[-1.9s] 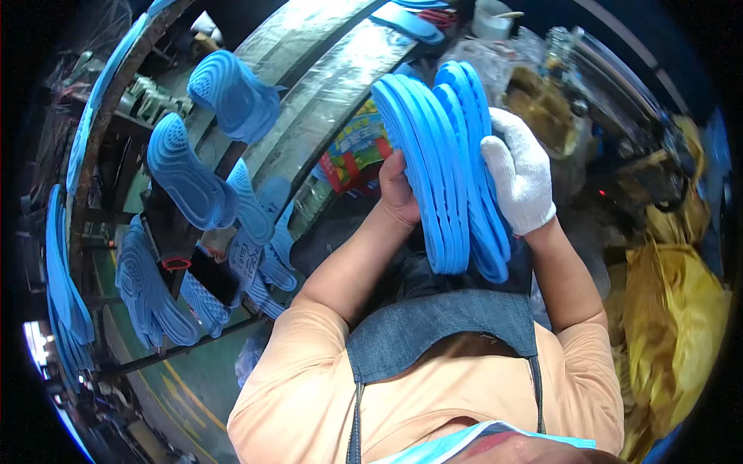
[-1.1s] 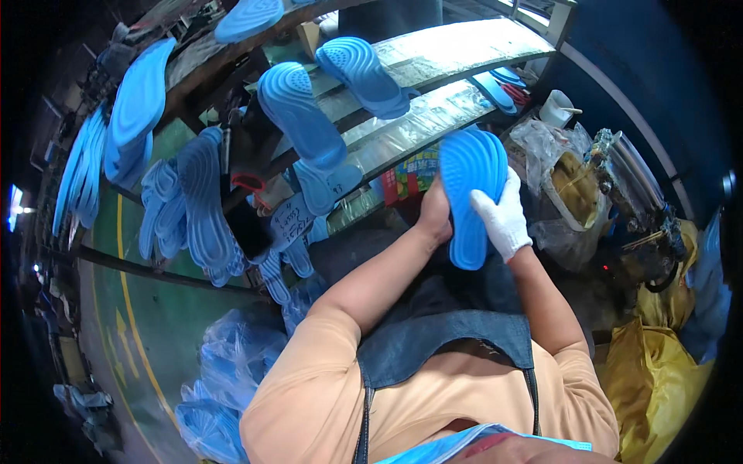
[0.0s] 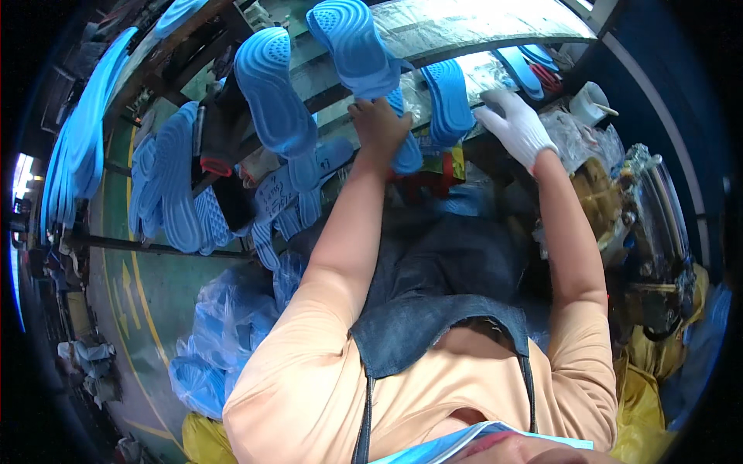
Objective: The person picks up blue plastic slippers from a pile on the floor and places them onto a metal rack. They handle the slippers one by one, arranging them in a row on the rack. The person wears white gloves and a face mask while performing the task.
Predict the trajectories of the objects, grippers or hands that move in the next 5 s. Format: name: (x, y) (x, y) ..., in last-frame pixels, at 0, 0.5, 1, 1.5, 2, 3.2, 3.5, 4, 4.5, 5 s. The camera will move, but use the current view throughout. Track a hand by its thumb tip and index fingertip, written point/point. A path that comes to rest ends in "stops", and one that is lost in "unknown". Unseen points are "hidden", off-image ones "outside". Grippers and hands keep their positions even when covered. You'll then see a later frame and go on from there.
blue insole: hidden (515, 182) (643, 254) (611, 259) (634, 239) (670, 202) (626, 53) (570, 36) (572, 21) (563, 16)
left hand: (407, 118)/(374, 93) (534, 175)/(557, 183) (611, 294)/(654, 246) (602, 283)/(627, 232) (615, 302)/(648, 256) (477, 104)/(452, 78) (482, 112)/(449, 82) (478, 117)/(451, 85) (458, 101)/(443, 72) (607, 253)/(627, 239)
right hand: (479, 113)/(488, 96) (678, 240)/(679, 208) (649, 289)/(636, 283) (667, 266)/(656, 258) (653, 276)/(636, 264) (683, 183)/(681, 179) (644, 35)/(643, 37) (550, 10)/(569, 19) (594, 38)/(597, 28) (702, 188)/(704, 161)

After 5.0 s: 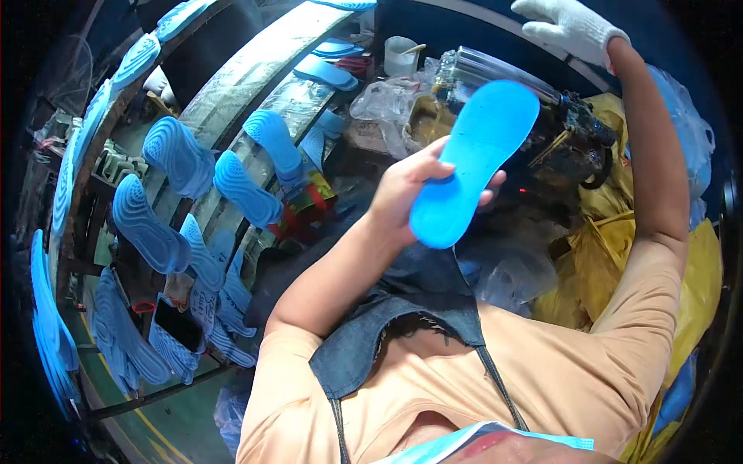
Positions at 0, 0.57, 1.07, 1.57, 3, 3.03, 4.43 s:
blue insole: (472, 160) (504, 107) (464, 15) (348, 22) (323, 8) stops
blue insole: hidden hidden hidden hidden (490, 123) (492, 118) (304, 37)
left hand: (449, 165)/(475, 135) (333, 156)/(312, 147) (269, 185)/(239, 179) (269, 182)/(238, 174) (432, 132)/(443, 138) (417, 136)/(421, 136) (309, 142)/(277, 133)
right hand: (524, 29)/(514, 8) (517, 65)/(505, 66) outside (323, 6)/(344, 13) (520, 48)/(510, 46) (520, 53)/(510, 52) (297, 39)/(302, 14)

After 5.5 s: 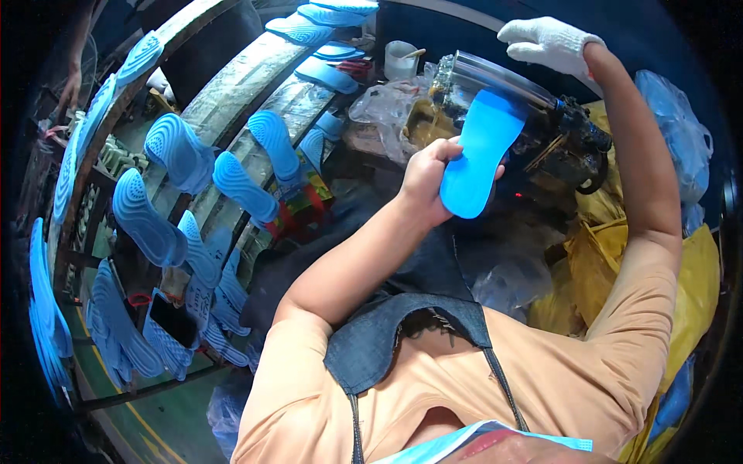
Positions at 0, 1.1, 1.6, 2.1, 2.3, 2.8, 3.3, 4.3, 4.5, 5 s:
blue insole: (482, 151) (355, 17) (299, 38) (273, 46) (276, 43) (276, 50) (295, 42) (276, 44) stops
blue insole: hidden hidden hidden hidden hidden (306, 155) (321, 148) (487, 143) (487, 123) (487, 71)
left hand: (462, 145)/(492, 140) (266, 182)/(238, 175) (268, 179)/(235, 165) (248, 176)/(239, 167) (245, 170)/(238, 166) (295, 162)/(315, 141) (314, 156)/(330, 135) (465, 121)/(500, 140) (401, 135)/(402, 138) (307, 150)/(279, 140)
right hand: (514, 51)/(507, 35) outside (295, 24)/(293, 23) (312, 58)/(297, 28) (315, 52)/(304, 25) (260, 55)/(268, 37) (260, 57)/(278, 28) (505, 37)/(498, 26) (514, 56)/(507, 57) (504, 53)/(502, 54)

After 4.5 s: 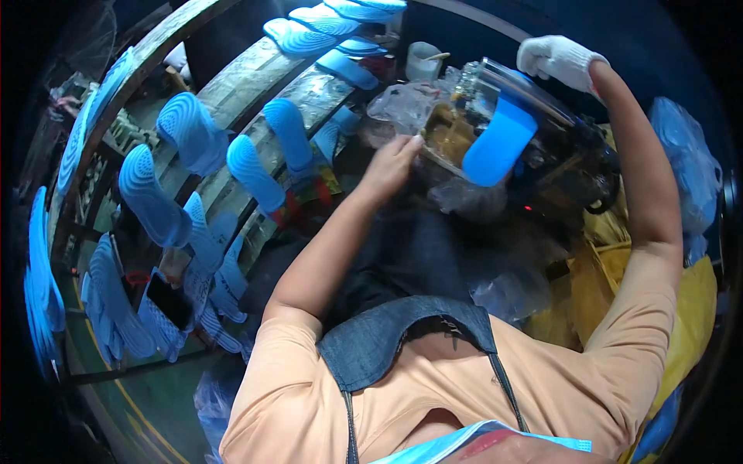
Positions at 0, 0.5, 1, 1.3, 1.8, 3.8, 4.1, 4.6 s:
blue insole: (503, 135) (510, 84) (284, 56) (300, 61) (270, 68) stops
blue insole: hidden hidden hidden hidden (332, 126) (232, 104) (255, 75) (229, 94)
left hand: (416, 139)/(416, 142) (319, 145)/(292, 133) (316, 148)/(296, 137) (315, 144)/(300, 134) (313, 141)/(329, 106) (279, 181)/(272, 178) (280, 174)/(274, 171) (276, 183)/(285, 152)
right hand: (534, 71)/(527, 72) (524, 67)/(521, 68) (282, 30)/(296, 38) (300, 38)/(290, 31) (407, 8)/(401, 3) (227, 78)/(229, 71) (263, 55)/(267, 55) (355, 13)/(351, 9)

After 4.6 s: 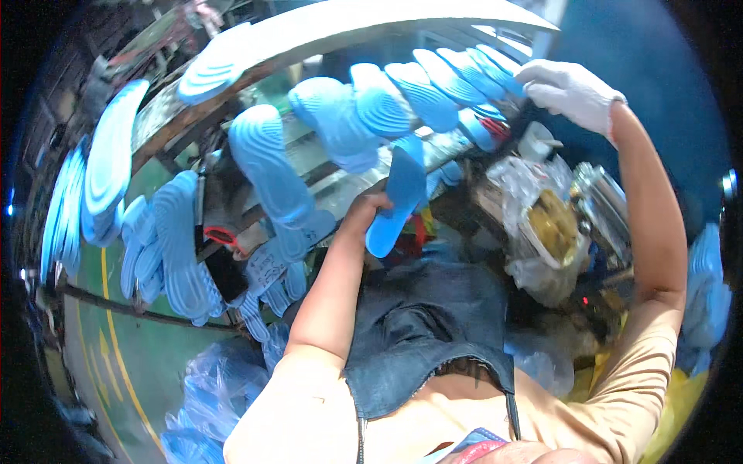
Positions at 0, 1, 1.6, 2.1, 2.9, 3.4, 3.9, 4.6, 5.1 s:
blue insole: (398, 195) (621, 217) (590, 54) (525, 11) hidden hidden hidden (492, 3) (492, 3)
blue insole: (413, 162) (413, 162) (413, 162) (413, 162) (483, 186) (591, 262) (599, 224) (557, 20) (529, 10)
left hand: (396, 205)/(407, 179) (445, 198)/(428, 174) (424, 192)/(406, 167) (426, 188)/(412, 165) (453, 195)/(473, 179) (578, 248)/(593, 254) (485, 247)/(490, 247) (479, 249)/(484, 250) (478, 248)/(482, 249)
right hand: (533, 91)/(524, 82) (625, 199)/(613, 194) (628, 65)/(623, 69) (539, 4)/(547, 17) (602, 89)/(606, 79) (643, 180)/(643, 168) (620, 193)/(612, 191) (583, 13)/(576, 21) outside/(522, 1)

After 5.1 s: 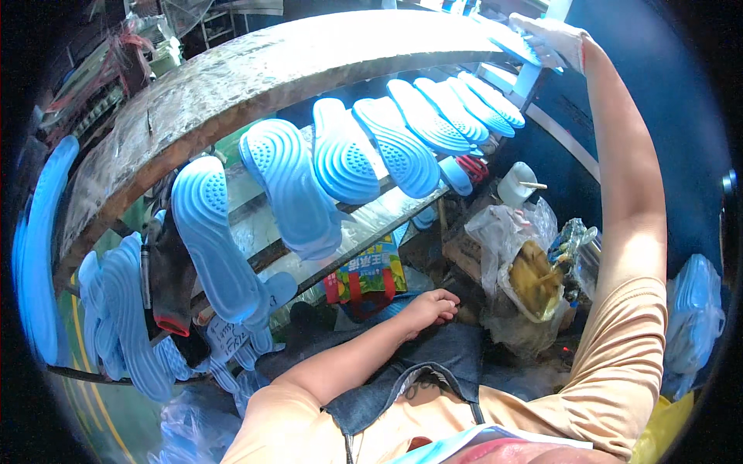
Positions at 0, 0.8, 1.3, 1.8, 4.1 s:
blue insole: (528, 41) (510, 15) (515, 32) (504, 32) hidden
left hand: (453, 305)/(456, 302) (454, 305)/(456, 302) (454, 304)/(458, 302) (457, 304)/(459, 302) (295, 395)/(292, 397)
right hand: (510, 25)/(519, 29) (520, 31)/(520, 1) (524, 55)/(521, 26) (528, 57)/(531, 37) (465, 258)/(449, 252)

